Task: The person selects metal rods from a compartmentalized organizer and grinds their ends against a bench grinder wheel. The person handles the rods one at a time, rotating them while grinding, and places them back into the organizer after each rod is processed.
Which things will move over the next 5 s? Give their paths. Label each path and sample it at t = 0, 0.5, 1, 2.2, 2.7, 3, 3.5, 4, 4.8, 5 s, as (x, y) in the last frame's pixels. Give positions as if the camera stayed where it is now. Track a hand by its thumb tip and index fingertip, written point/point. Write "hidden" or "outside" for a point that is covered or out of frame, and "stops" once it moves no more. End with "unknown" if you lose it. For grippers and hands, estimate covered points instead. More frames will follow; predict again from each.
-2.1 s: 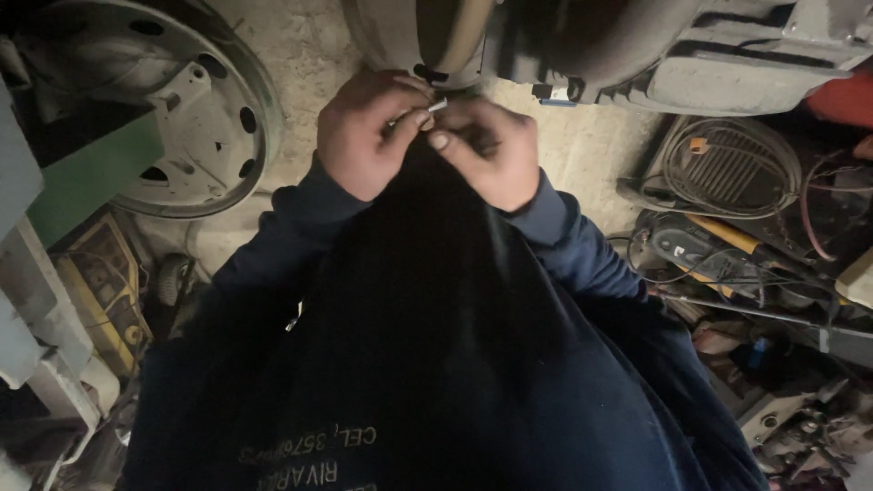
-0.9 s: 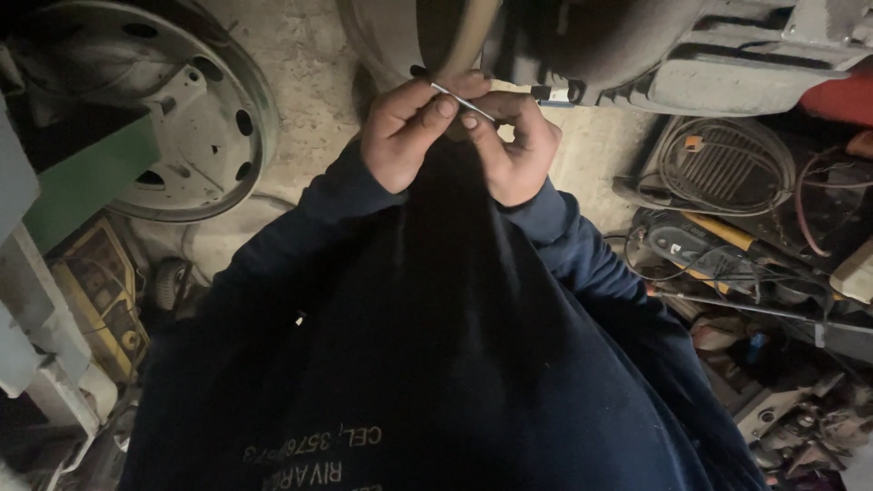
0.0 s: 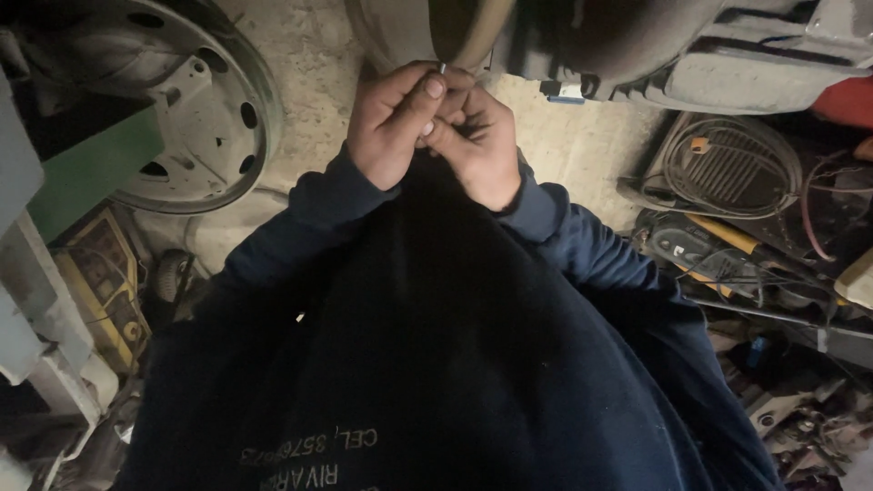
thin silver metal rod: (438, 93) (437, 97) (433, 98) (464, 96) (475, 89) (469, 85) (471, 83) (479, 96) stops
left hand: (436, 84)/(462, 83) (440, 78)/(459, 87) (440, 77)/(453, 86) (448, 94)/(472, 82) (454, 82)/(471, 67) (454, 79)/(450, 91) (461, 78)/(450, 86) (464, 84)/(455, 93) (470, 83)/(472, 76) (468, 83)/(468, 76)
right hand: (427, 124)/(433, 116) (428, 120)/(426, 84) (424, 121)/(424, 85) (467, 109)/(482, 105) (473, 95)/(487, 88) (473, 92)/(482, 91) (489, 83)/(476, 109) (477, 104)/(490, 96) (488, 96)/(482, 109) (503, 80)/(480, 114)

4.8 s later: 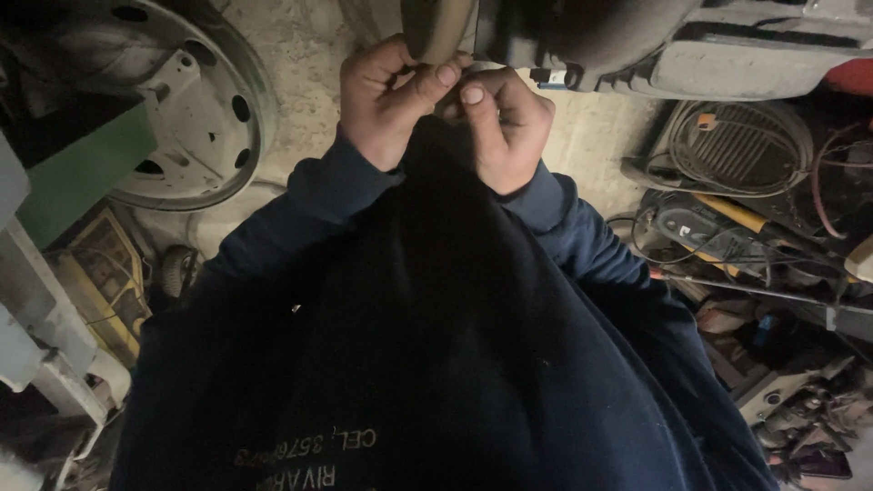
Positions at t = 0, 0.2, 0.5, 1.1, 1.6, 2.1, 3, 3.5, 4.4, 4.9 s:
thin silver metal rod: (464, 74) (463, 79) (469, 112) (688, 140) (861, 122) hidden hidden hidden hidden hidden
thin silver metal rod: hidden hidden hidden hidden hidden hidden hidden outside (519, 201) (446, 139)
left hand: (451, 72)/(454, 64) (450, 71)/(451, 64) (457, 93)/(454, 88) (648, 131)/(644, 119) (769, 127)/(767, 113) (793, 146)/(793, 129) (799, 130)/(798, 115) (771, 142)/(763, 124) (496, 216)/(496, 214) (442, 155)/(449, 121)
right hand: (471, 85)/(467, 98) (487, 67)/(466, 103) (501, 98)/(484, 159) (732, 157)/(731, 148) outside/(862, 133) outside outside outside (536, 216)/(537, 205) (458, 158)/(469, 150)

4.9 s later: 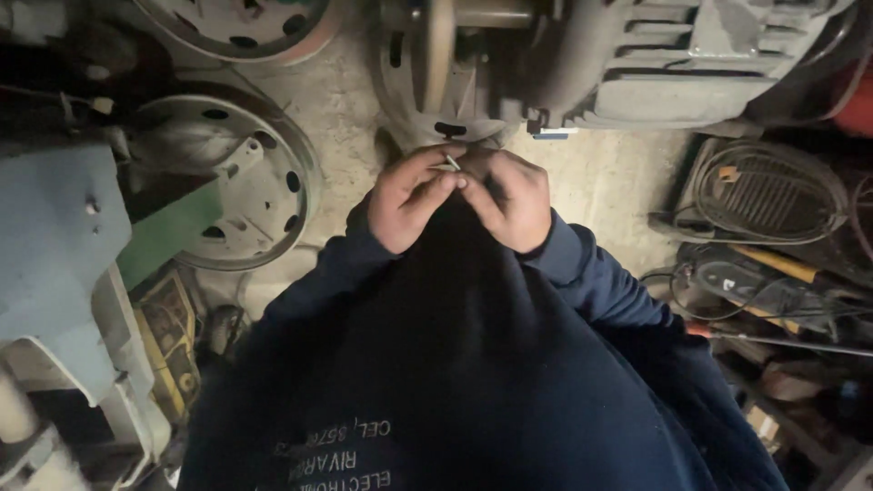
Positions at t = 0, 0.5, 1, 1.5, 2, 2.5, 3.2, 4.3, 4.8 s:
thin silver metal rod: (453, 164) (454, 144) (456, 138) (461, 127) (458, 128) (457, 129) (461, 131) (457, 130) (458, 145)
left hand: (450, 178)/(456, 152) (444, 147)/(459, 132) (438, 139)/(450, 128) (448, 134)/(458, 118) (444, 131)/(454, 115) (444, 133)/(451, 117) (443, 133)/(451, 121) (440, 131)/(448, 123) (436, 143)/(446, 134)
right hand: (462, 177)/(472, 170) (460, 158)/(471, 151) (461, 147)/(469, 137) (468, 136)/(473, 122) (460, 134)/(468, 128) (469, 129)/(471, 132) (478, 114)/(462, 153) (465, 136)/(469, 138) (479, 144)/(477, 161)

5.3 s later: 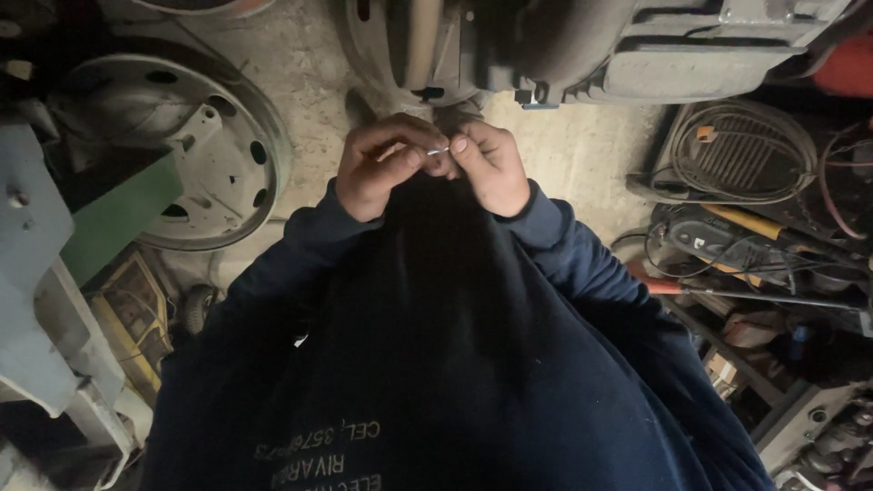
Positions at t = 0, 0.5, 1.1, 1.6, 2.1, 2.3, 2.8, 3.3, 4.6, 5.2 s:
thin silver metal rod: (439, 150) (441, 147) (406, 117) (418, 107) (424, 107) (415, 113) (405, 124) (404, 125) (402, 127) (408, 114)
left hand: (419, 154)/(439, 145) (407, 152)/(418, 149) (412, 156)/(401, 152) (412, 124)/(422, 93) (420, 114)/(433, 98) (412, 113)/(423, 100) (403, 112)/(421, 104) (401, 109)/(417, 101) (404, 105)/(414, 102) (405, 115)/(415, 107)
right hand: (458, 139)/(445, 156) (476, 140)/(466, 152) (407, 152)/(415, 144) (420, 125)/(431, 117) (423, 128)/(439, 126) (411, 136)/(418, 137) (404, 142)/(404, 139) (402, 140)/(406, 137) (400, 139)/(405, 137) (412, 138)/(421, 131)

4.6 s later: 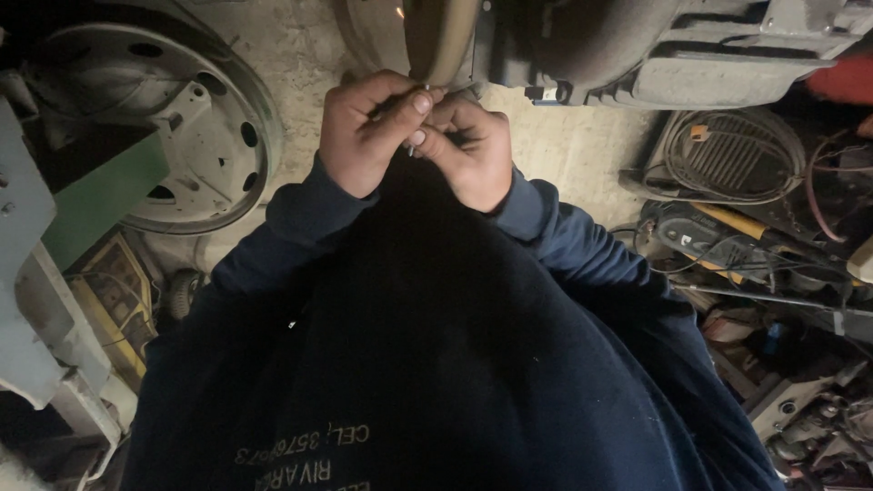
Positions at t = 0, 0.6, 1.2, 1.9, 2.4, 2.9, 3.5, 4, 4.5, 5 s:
thin silver metal rod: (419, 120) (426, 106) (462, 106) (454, 102) (454, 102) (456, 100) (452, 106) (450, 102) (444, 110) (473, 139)
left hand: (424, 97)/(433, 94) (423, 107)/(432, 99) (440, 104)/(452, 92) (438, 103)/(442, 110) (439, 104)/(446, 104) (437, 101)/(441, 105) (436, 105)/(442, 95) (437, 104)/(442, 99) (438, 115)/(441, 105) (465, 146)/(473, 133)
right hand: (416, 132)/(421, 130) (429, 131)/(438, 125) (462, 113)/(471, 102) (463, 107)/(466, 112) (470, 101)/(465, 120) (482, 83)/(464, 135) (455, 117)/(465, 116) (465, 108)/(466, 117) (468, 113)/(453, 140) (494, 133)/(473, 172)

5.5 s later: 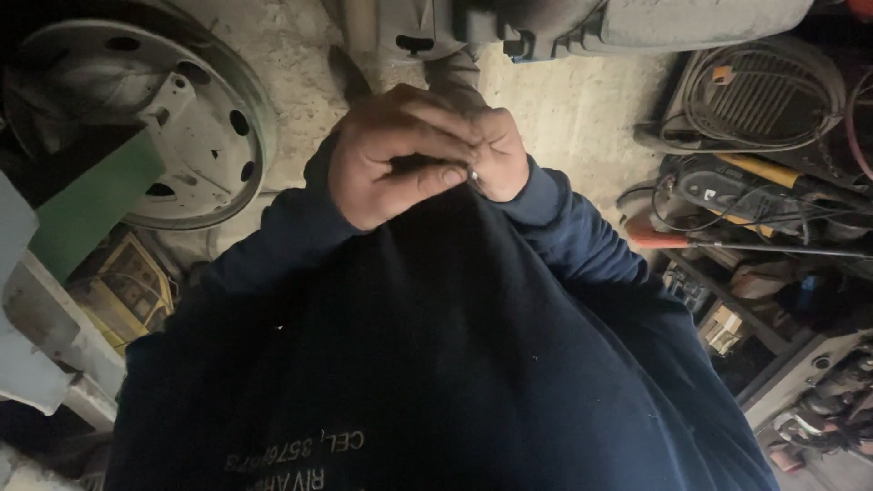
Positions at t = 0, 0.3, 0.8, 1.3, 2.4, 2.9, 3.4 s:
thin silver metal rod: (471, 172) (468, 200) (455, 180) (493, 146) hidden hidden hidden
left hand: (463, 177)/(467, 160) (460, 210)/(464, 193) (447, 199)/(460, 182) (445, 148)/(458, 135) (810, 73)/(833, 46) (844, 87)/(858, 56) (844, 100)/(856, 72)
right hand: (462, 141)/(435, 146) (446, 164)/(442, 177) (447, 157)/(446, 170) (506, 149)/(505, 154) outside outside outside

